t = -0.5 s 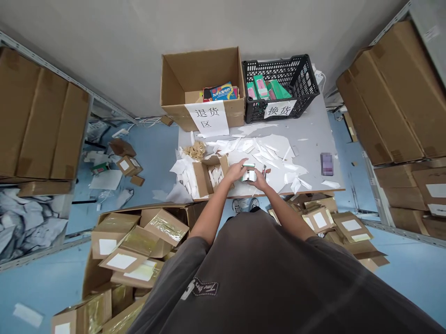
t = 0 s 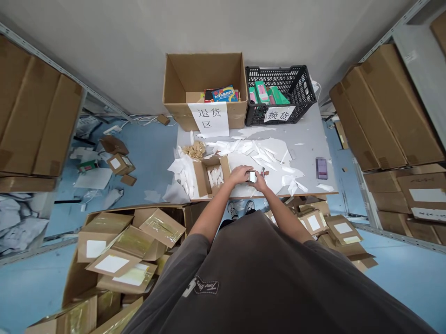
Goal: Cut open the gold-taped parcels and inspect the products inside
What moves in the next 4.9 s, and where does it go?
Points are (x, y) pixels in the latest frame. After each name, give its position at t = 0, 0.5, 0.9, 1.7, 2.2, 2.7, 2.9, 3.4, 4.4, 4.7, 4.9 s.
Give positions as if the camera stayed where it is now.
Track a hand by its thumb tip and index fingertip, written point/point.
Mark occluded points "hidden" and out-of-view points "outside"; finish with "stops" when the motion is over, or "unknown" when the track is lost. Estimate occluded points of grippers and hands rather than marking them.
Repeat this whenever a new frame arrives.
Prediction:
pale green tumbler: hidden hidden (249, 175) (251, 174) (258, 162) (256, 156) (260, 156) (260, 158) (252, 157) (253, 156) (255, 160)
left hand: (247, 176)/(254, 169) (248, 183)/(251, 170) (247, 183)/(250, 171) (249, 183)/(249, 170) (256, 177)/(248, 151) (259, 179)/(247, 147) (263, 178)/(251, 148) (263, 177)/(252, 149) (257, 179)/(242, 149) (257, 179)/(246, 150) (257, 180)/(251, 155)

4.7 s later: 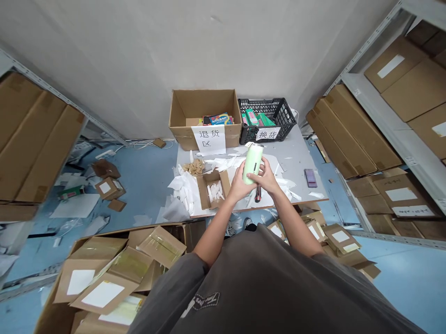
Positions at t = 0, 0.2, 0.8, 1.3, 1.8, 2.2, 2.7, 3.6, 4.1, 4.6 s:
green and pink product box: hidden hidden (247, 186) (247, 184) (250, 187) (247, 188) (247, 186) (250, 190) (244, 188) (256, 149)
pale green tumbler: (252, 163) (254, 167) (256, 176) (249, 181) (252, 184) (248, 186) hidden hidden hidden hidden
left hand: (258, 183)/(246, 160) (258, 184)/(250, 164) (250, 194)/(247, 179) (250, 188)/(248, 176) (250, 189)/(254, 178) (247, 189)/(249, 176) (245, 186)/(245, 179) (249, 198)/(250, 187) (248, 189)/(240, 183) (253, 157)/(248, 149)
right hand: (248, 174)/(258, 153) (253, 171)/(261, 152) (253, 178)/(260, 166) (248, 189)/(248, 177) (249, 190)/(249, 179) (248, 192)/(248, 177) (249, 191)/(252, 186) (254, 195)/(253, 188) (247, 190)/(248, 181) (257, 159)/(258, 148)

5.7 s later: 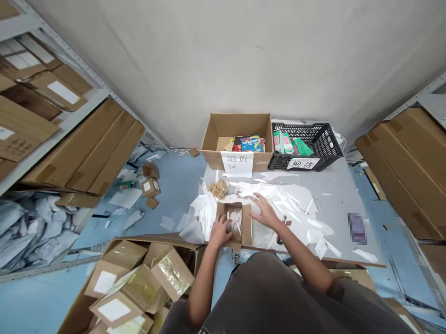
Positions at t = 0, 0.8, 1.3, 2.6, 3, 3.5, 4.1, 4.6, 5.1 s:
small open cardboard box with white padding: (233, 223) (257, 219) outside hidden hidden hidden hidden hidden hidden
gold-taped parcel with white label: (125, 297) (125, 297) hidden (135, 301) (149, 285) (138, 291) (238, 226) (256, 223) (251, 217)
left hand: (230, 232)/(232, 220) (247, 243)/(247, 243) outside outside/(123, 326) (142, 309)/(128, 288) (127, 329)/(110, 305) (225, 242)/(230, 219) (248, 243)/(250, 221) (257, 241)/(247, 218)
right hand: (250, 213)/(247, 197) (267, 245)/(267, 244) outside (169, 313)/(147, 293) (159, 311)/(132, 290) (158, 306)/(127, 297) (250, 243)/(239, 222) (264, 245)/(263, 218) (262, 231)/(261, 222)

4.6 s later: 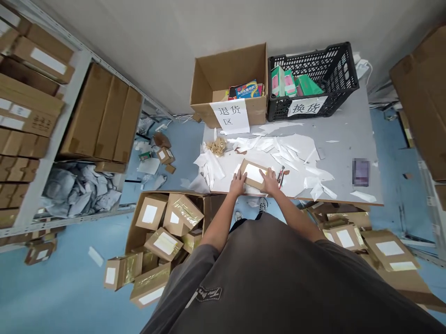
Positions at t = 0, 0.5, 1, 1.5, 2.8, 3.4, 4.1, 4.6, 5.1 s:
gold-taped parcel with white label: (254, 175) (247, 170) (245, 170) (249, 165) (243, 169) (246, 165) (245, 168) (250, 167) (246, 168)
left hand: (245, 191)/(246, 173) (251, 189)/(242, 170) (251, 188)/(248, 173) (250, 165)/(249, 155) (245, 174)/(238, 163) (243, 176)/(240, 162) (244, 182)/(242, 158) (249, 182)/(244, 158) (252, 180)/(246, 159)
right hand: (260, 192)/(259, 170) (256, 180)/(258, 173) (256, 187)/(254, 173) (258, 162)/(260, 150) (256, 179)/(253, 163) (257, 177)/(255, 164) (271, 171)/(273, 164) (279, 171)/(283, 169) unknown

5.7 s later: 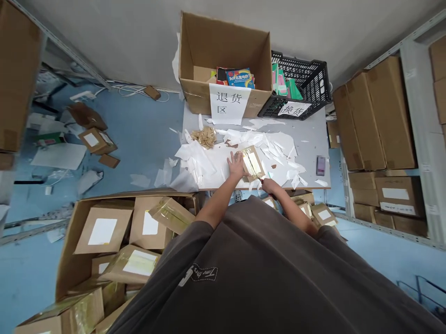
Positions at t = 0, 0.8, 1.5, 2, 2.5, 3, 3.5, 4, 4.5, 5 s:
red and black utility knife: (263, 183) (262, 157) (270, 174) (274, 176) (269, 173) (306, 160) (263, 163) (259, 158) (260, 158) (261, 173)
gold-taped parcel with white label: (252, 163) (243, 165) (244, 168) (245, 167) (242, 168) (243, 169) (240, 167) (244, 164) (238, 169) (238, 170)
left hand: (253, 174)/(246, 155) (252, 178)/(253, 167) (252, 180)/(250, 163) (252, 173)/(251, 162) (251, 167)/(247, 158) (250, 168)/(247, 160) (245, 164)/(241, 156) (242, 179)/(247, 171) (248, 180)/(248, 171) (246, 183)/(246, 172)
right hand: (260, 186)/(262, 186) (258, 164)/(260, 160) (261, 173)/(264, 176) (265, 176)/(268, 179) (266, 173)/(265, 174) (296, 167)/(296, 165) (253, 164)/(259, 163) (252, 162)/(256, 159) (255, 161)/(258, 159) (258, 174)/(258, 176)

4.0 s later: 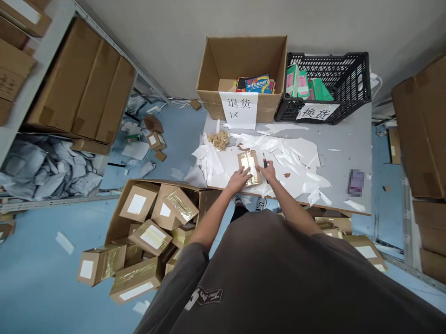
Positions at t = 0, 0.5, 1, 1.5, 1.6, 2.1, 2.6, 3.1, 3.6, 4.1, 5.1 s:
red and black utility knife: (266, 163) (266, 163) (265, 180) (267, 179) (265, 180) (267, 188) (270, 191) (275, 198) (275, 193) (274, 192) (266, 182)
gold-taped parcel with white label: (249, 168) (243, 172) (243, 173) (244, 174) (243, 174) stops
left hand: (244, 183)/(251, 176) (251, 185)/(253, 176) (249, 188)/(251, 176) (250, 189)/(252, 177) (250, 189)/(252, 177) (250, 190)/(253, 179) (249, 191)/(252, 181) (252, 188)/(253, 180) (250, 179)/(253, 171) (250, 181)/(252, 172) (253, 175)/(254, 168)
right hand: (258, 166)/(264, 165) (260, 166)/(266, 165) (263, 180)/(263, 182) (264, 181)/(265, 184) (264, 182)/(266, 185) (261, 185)/(265, 188) (259, 186)/(264, 189) (263, 190)/(269, 193) (269, 184)/(272, 189) (268, 184)/(272, 190) (265, 184)/(267, 182)

